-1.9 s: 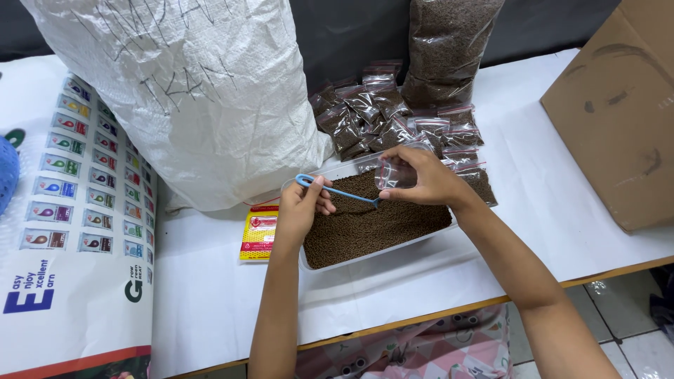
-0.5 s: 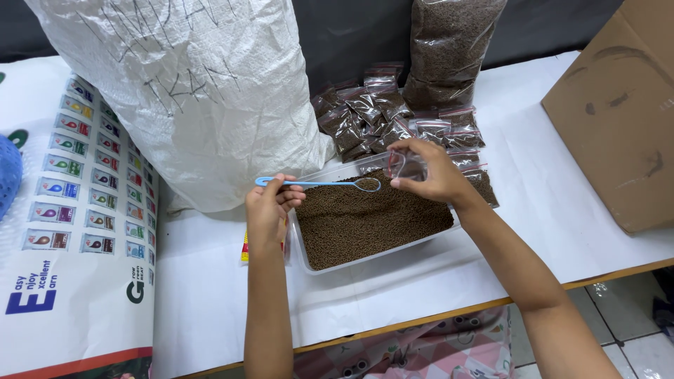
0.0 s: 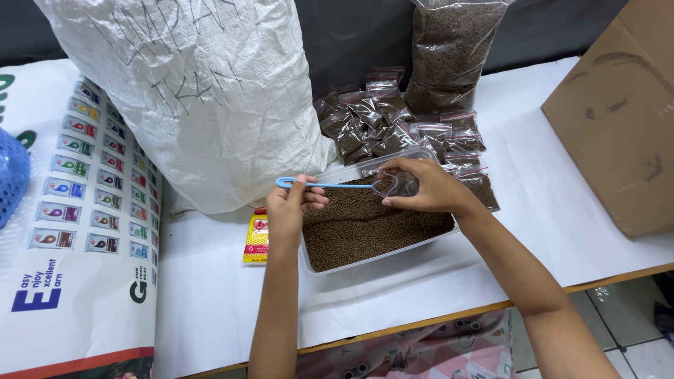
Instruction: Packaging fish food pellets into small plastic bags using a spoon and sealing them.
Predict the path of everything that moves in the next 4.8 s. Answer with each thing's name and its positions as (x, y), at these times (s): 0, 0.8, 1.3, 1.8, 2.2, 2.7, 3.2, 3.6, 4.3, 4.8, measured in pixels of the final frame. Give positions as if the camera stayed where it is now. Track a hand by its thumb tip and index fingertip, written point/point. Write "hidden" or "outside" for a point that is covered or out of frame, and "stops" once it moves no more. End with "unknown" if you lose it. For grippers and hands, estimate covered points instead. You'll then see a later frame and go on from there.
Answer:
blue plastic spoon: (335, 186) (303, 187) (323, 191) (331, 191) (325, 190) (303, 197) (341, 196) (342, 184) (326, 155) (349, 163)
small clear zip bag: (397, 184) (401, 173) (399, 174) (400, 171) (410, 161) (408, 163) (406, 164) (408, 161) (414, 157) (404, 171)
left hand: (301, 177)/(316, 181) (275, 179)/(291, 186) (296, 177)/(304, 183) (296, 179)/(308, 184) (285, 178)/(298, 184) (266, 176)/(282, 186) (314, 182)/(320, 186) (308, 168)/(315, 174) (283, 144)/(293, 149) (324, 148)/(330, 154)
right hand: (383, 205)/(378, 170) (387, 181)/(390, 154) (388, 182)/(389, 156) (388, 181)/(390, 153) (397, 168)/(400, 142) (396, 167)/(399, 141) (395, 171)/(397, 145) (397, 168)/(400, 142) (404, 163)/(404, 140) (392, 179)/(390, 149)

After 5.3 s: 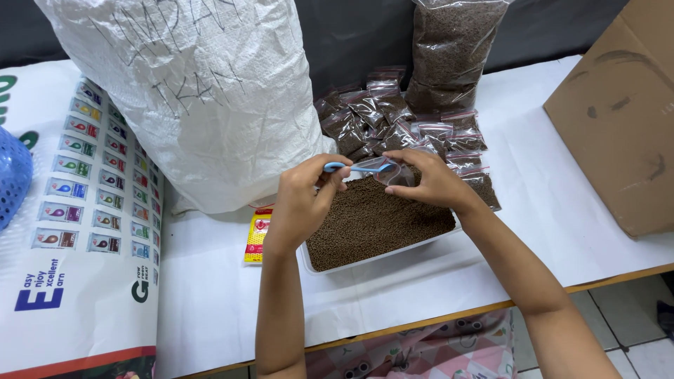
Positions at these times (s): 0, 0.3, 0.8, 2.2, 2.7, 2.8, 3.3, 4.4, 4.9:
blue plastic spoon: (360, 169) (360, 171) (317, 191) (328, 207) (322, 218) (326, 212) (329, 202) (323, 185) (336, 179)
left hand: (348, 170)/(353, 166) (340, 166)/(347, 164) (303, 180)/(303, 179) (313, 203)/(311, 206) (308, 216)/(302, 214) (314, 211)/(308, 208) (309, 204)/(307, 203) (297, 184)/(298, 180) (312, 179)/(312, 177)

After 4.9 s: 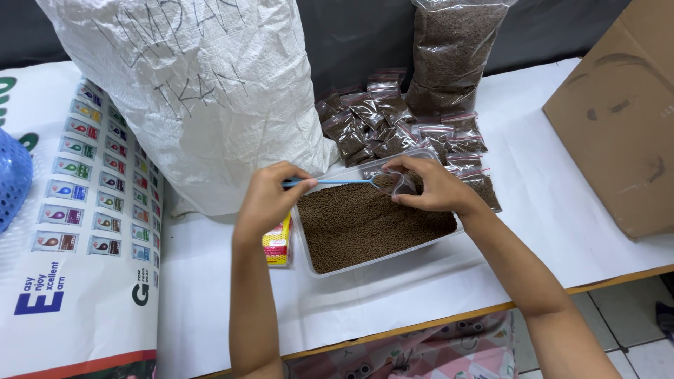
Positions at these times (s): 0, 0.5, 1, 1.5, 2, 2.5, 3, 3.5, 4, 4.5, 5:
blue plastic spoon: (338, 182) (348, 179) (310, 215) (320, 205) (326, 189) (359, 193) (317, 205) (339, 207) (327, 195) (343, 188) (357, 190)
left hand: (314, 182)/(314, 180) (321, 184)/(323, 185) (290, 213)/(288, 215) (298, 209)/(299, 211) (298, 199)/(303, 195) (335, 197)/(337, 197) (300, 216)/(302, 220) (327, 208)/(331, 209) (304, 201)/(313, 201) (319, 198)/(327, 195) (327, 201)/(336, 197)
right hand: (394, 199)/(384, 168) (392, 192)/(389, 159) (393, 187)/(391, 156) (394, 188)/(390, 158) (390, 197)/(384, 164) (389, 201)/(384, 165) (391, 189)/(390, 156) (391, 189)/(390, 155) (393, 185)/(393, 150) (390, 195)/(388, 161) (391, 196)/(387, 160)

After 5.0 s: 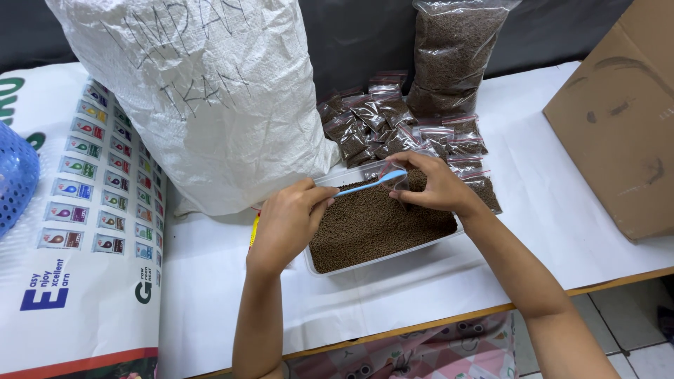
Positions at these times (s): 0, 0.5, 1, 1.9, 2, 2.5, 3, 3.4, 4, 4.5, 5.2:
blue plastic spoon: (358, 188) (321, 204) (345, 218) (332, 192) (334, 188) (360, 191) (318, 200) (346, 200) (332, 195) (349, 187) (334, 198)
left hand: (328, 199)/(337, 196) (306, 212)/(307, 217) (334, 219)/(327, 220) (307, 200)/(305, 207) (310, 197)/(308, 204) (336, 203)/(333, 200) (301, 210)/(299, 212) (334, 204)/(332, 204) (312, 201)/(314, 200) (328, 196)/(329, 195) (312, 207)/(310, 208)

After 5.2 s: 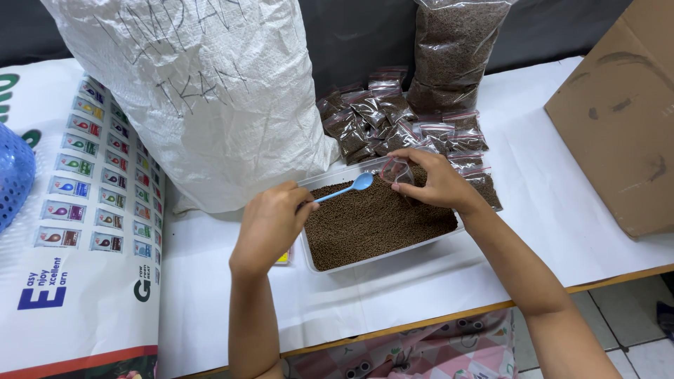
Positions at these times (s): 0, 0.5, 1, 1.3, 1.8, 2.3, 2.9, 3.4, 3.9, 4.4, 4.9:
blue plastic spoon: (334, 195) (347, 216) (342, 208) (332, 201) (345, 184) (363, 188) (324, 207) (341, 207) (342, 201) (351, 186) (357, 179)
left hand: (312, 204)/(310, 205) (336, 217)/(335, 216) (327, 209)/(329, 210) (311, 205)/(313, 206) (328, 193)/(327, 192) (344, 196)/(339, 195) (303, 214)/(303, 216) (327, 210)/(328, 208) (323, 206)/(327, 205) (328, 197)/(332, 192) (330, 195)/(329, 191)
right hand: (393, 186)/(390, 156) (394, 186)/(390, 157) (394, 187)/(390, 157) (393, 187)/(389, 157) (393, 188)/(388, 158) (393, 188)/(387, 158) (401, 175)/(408, 139) (398, 179)/(399, 140) (396, 190)/(393, 166) (397, 196)/(389, 171) (395, 183)/(399, 159)

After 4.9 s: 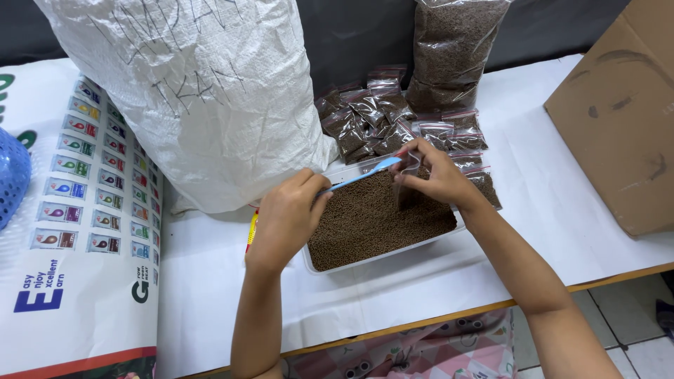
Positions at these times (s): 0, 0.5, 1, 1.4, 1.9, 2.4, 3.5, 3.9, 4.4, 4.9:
blue plastic spoon: (356, 178) (324, 208) (351, 204) (349, 203) (341, 194) (366, 189) (340, 205) (349, 205) (341, 206) (332, 210)
small clear zip bag: (409, 178) (406, 183) (403, 184) (422, 168) (404, 184) (405, 187) (412, 174) (414, 181) (413, 184) (393, 196)
left hand: (329, 194)/(328, 190) (303, 215)/(304, 217) (338, 204)/(340, 206) (330, 205)/(333, 208) (317, 200)/(323, 201) (341, 200)/(341, 198) (323, 211)/(325, 210) (335, 208)/(337, 208) (327, 210)/(327, 209) (386, 208)/(383, 182)
right hand: (394, 181)/(398, 157) (395, 190)/(390, 162) (391, 192)/(388, 163) (406, 170)/(405, 141) (398, 197)/(382, 167) (391, 196)/(382, 164) (398, 174)/(414, 155) (397, 177)/(414, 154) (398, 180)/(397, 171) (386, 185)/(383, 184)

